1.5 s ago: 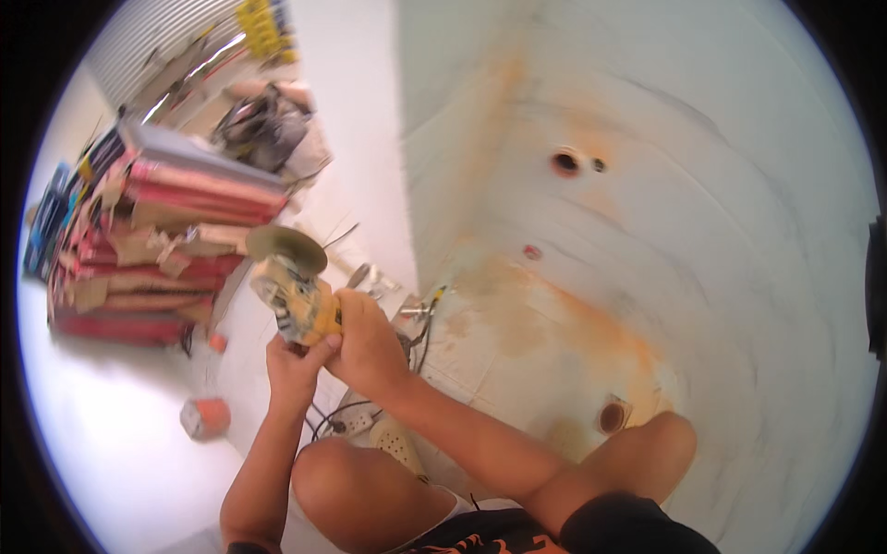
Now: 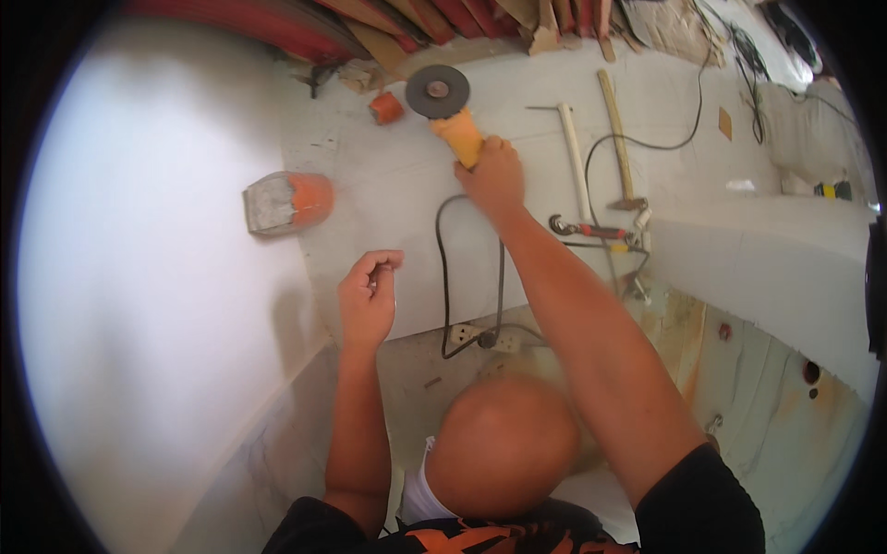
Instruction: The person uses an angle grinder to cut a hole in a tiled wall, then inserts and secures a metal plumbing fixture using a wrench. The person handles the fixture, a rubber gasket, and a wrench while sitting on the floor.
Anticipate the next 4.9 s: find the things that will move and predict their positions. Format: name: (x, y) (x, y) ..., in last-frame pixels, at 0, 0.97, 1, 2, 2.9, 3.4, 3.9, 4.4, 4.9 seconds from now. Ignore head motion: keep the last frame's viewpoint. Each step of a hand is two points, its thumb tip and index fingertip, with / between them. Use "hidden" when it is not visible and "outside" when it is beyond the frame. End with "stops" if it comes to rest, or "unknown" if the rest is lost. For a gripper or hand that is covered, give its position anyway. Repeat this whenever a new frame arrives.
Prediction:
steel angle valve with red handle and taped thread: (639, 289) (639, 289) (639, 289) (634, 290) (764, 380) (748, 400) (763, 418) (774, 401) (741, 448)
left hand: (385, 258)/(393, 249) (602, 336)/(605, 306) (606, 329)/(603, 301) (628, 295)/(646, 283) (784, 380)/(786, 335) (764, 409)/(760, 367) (785, 429)/(783, 382) (796, 397)/(794, 378) (827, 366)/(824, 361)
right hand: (460, 165)/(486, 150) (640, 328)/(621, 309) (647, 330)/(629, 308) (656, 355)/(666, 344) (759, 390)/(761, 383) (740, 418)/(747, 399) (754, 435)/(766, 412) (766, 414)/(772, 400) (734, 457)/(746, 447)

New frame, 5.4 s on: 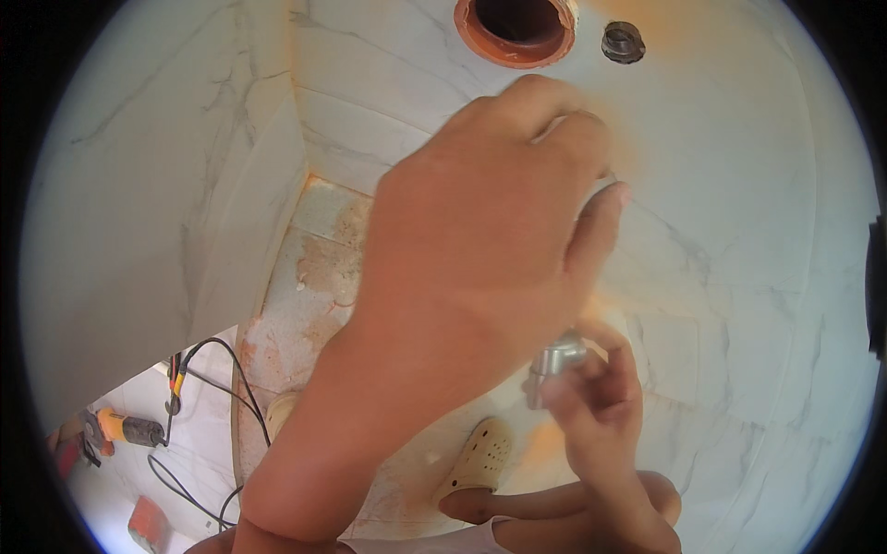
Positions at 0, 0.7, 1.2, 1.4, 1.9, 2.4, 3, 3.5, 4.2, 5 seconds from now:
steel angle valve with red handle and taped thread: (557, 360) (563, 364) (573, 361) (581, 364) (611, 361) (631, 380) (637, 374) (645, 380) (667, 381) (698, 387)
left hand: (599, 191)/(586, 162) (665, 104)/(639, 92) (614, 101)/(584, 90) (623, 103)/(598, 89) (552, 104)/(565, 77) (569, 77)/(562, 78) (589, 67)/(591, 62) (545, 67)/(550, 56) (598, 73)/(607, 69) (589, 79)/(611, 113)
right hand: (543, 389)/(577, 323) (554, 401)/(584, 344) (564, 405)/(596, 345) (572, 403)/(603, 345) (600, 397)/(634, 341) (624, 424)/(652, 364) (632, 418)/(658, 358) (641, 419)/(662, 364) (662, 420)/(680, 364) (690, 434)/(708, 367)

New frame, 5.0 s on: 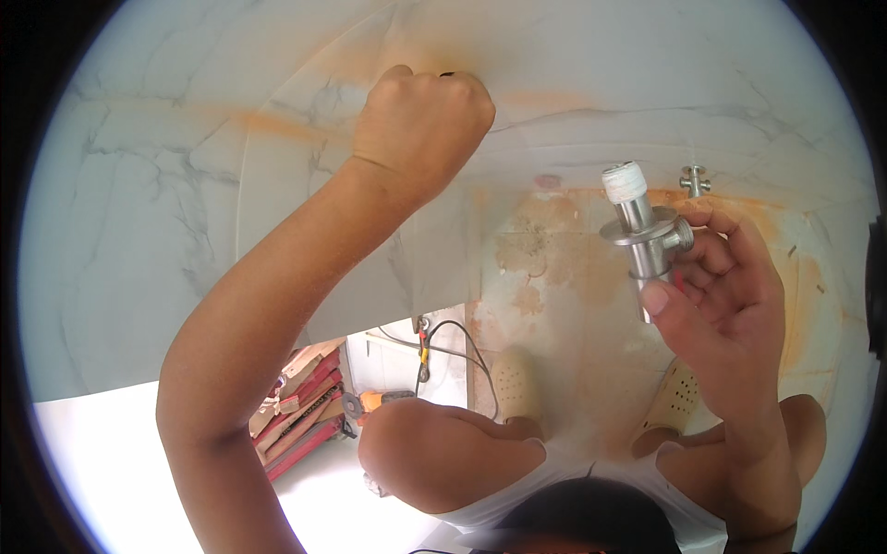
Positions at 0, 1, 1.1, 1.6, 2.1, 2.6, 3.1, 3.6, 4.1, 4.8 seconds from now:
steel angle valve with red handle and taped thread: (644, 238) (626, 221) (607, 217) (611, 176) (444, 200) (481, 197) (495, 195) stops
left hand: (427, 120)/(433, 130) (464, 86)/(454, 89) (470, 90)/(460, 92) (588, 206)/(605, 190) (441, 212)/(447, 184) (481, 213)/(483, 183) (497, 211)/(495, 193) stops
right hand: (656, 298)/(680, 213) (637, 278)/(661, 201) (623, 279)/(648, 200) (606, 221)/(638, 145) (471, 92)/(433, 48) (452, 64)/(402, 51) (453, 57)/(411, 48) (454, 60)/(417, 61) (468, 75)/(440, 55) (454, 59)/(415, 44)

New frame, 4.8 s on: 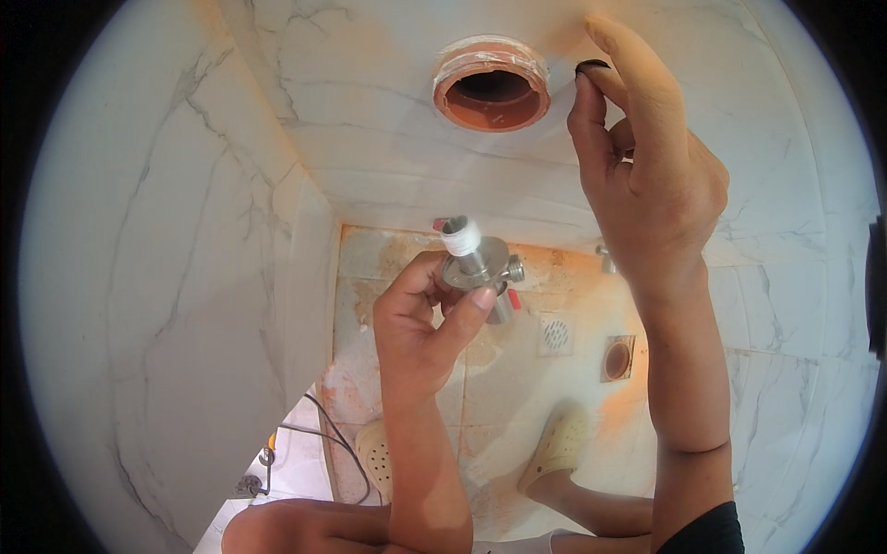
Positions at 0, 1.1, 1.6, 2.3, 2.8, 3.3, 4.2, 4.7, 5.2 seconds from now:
steel angle valve with red handle and taped thread: (477, 267) (453, 245) (746, 129) (548, 102) (572, 178) (568, 144) (582, 126) stops
left hand: (488, 292)/(471, 262) (460, 263)/(445, 247) (774, 205)/(694, 107) (579, 156)/(482, 152) (577, 180)/(565, 196) (576, 148)/(564, 162) (601, 115)/(577, 137) (576, 108)/(577, 139) (549, 117)/(574, 138)
right hand: (589, 85)/(599, 37) (522, 334)/(532, 301) (578, 309)/(637, 269) (604, 512)/(642, 523) (572, 283)/(607, 235) (552, 210)/(591, 182) (587, 171)/(616, 169) (584, 165)/(614, 160) (609, 163)/(617, 164)

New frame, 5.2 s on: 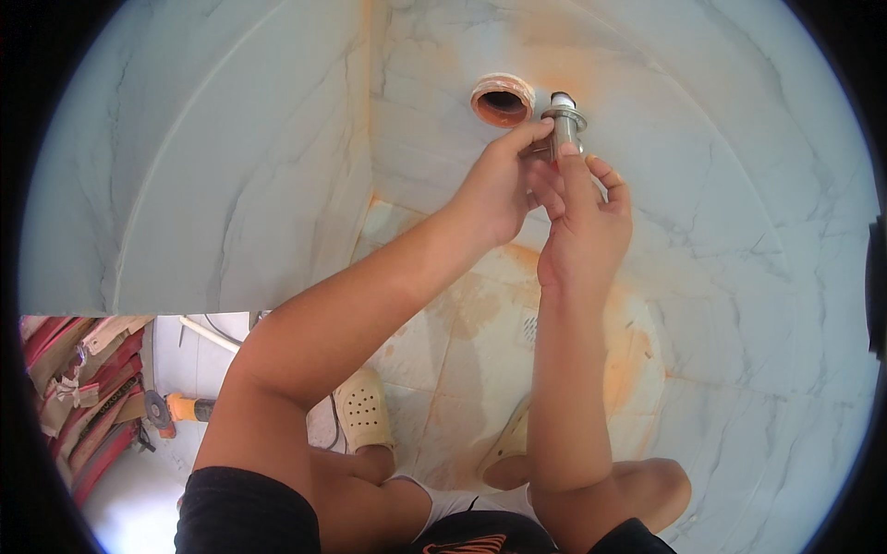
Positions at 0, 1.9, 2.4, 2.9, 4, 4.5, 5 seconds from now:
left hand: (546, 122)/(561, 138) (547, 124)/(553, 139) (544, 119)/(551, 136) (556, 124)/(554, 149) (561, 117)/(550, 136) (548, 118)/(554, 138) (570, 125)/(565, 138)
right hand: (574, 146)/(587, 158) (565, 143)/(570, 153) (572, 139)/(569, 150) (569, 143)/(570, 152) (559, 146)/(572, 151) (587, 157)/(564, 152) (595, 134)/(579, 151)

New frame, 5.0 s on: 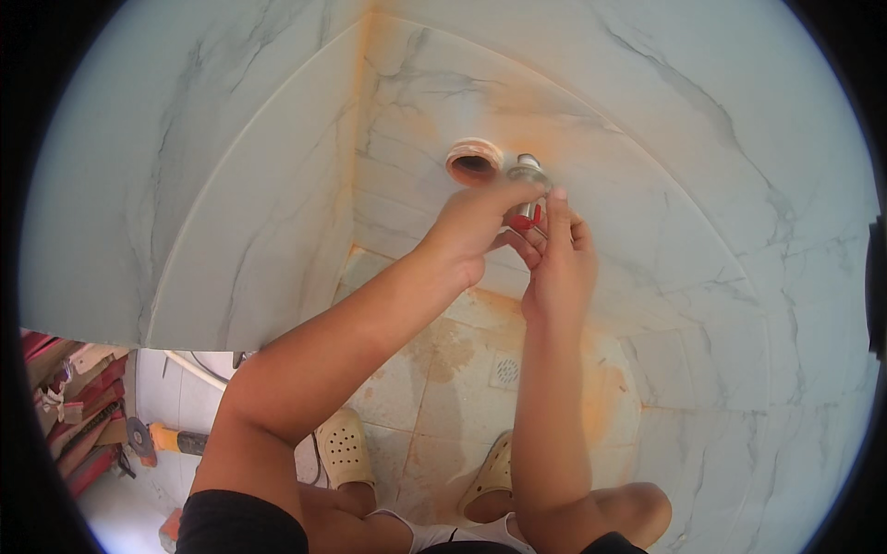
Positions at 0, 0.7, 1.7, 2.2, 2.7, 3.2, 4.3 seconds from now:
steel angle valve with red handle and taped thread: (527, 187) (528, 185) (526, 186) (526, 186) (527, 186) (529, 186) (498, 183)
left hand: (538, 185)/(533, 195) (531, 198)/(523, 190) (539, 218)/(499, 188) (541, 226)/(500, 177) (532, 228)/(508, 172) (526, 229)/(536, 173) (520, 167)/(520, 195)
right hand: (561, 192)/(546, 206) (540, 201)/(517, 193) (545, 190)/(521, 189) (547, 187)/(526, 188) (553, 182)/(536, 190) (560, 184)/(531, 184) (413, 307)/(391, 314)

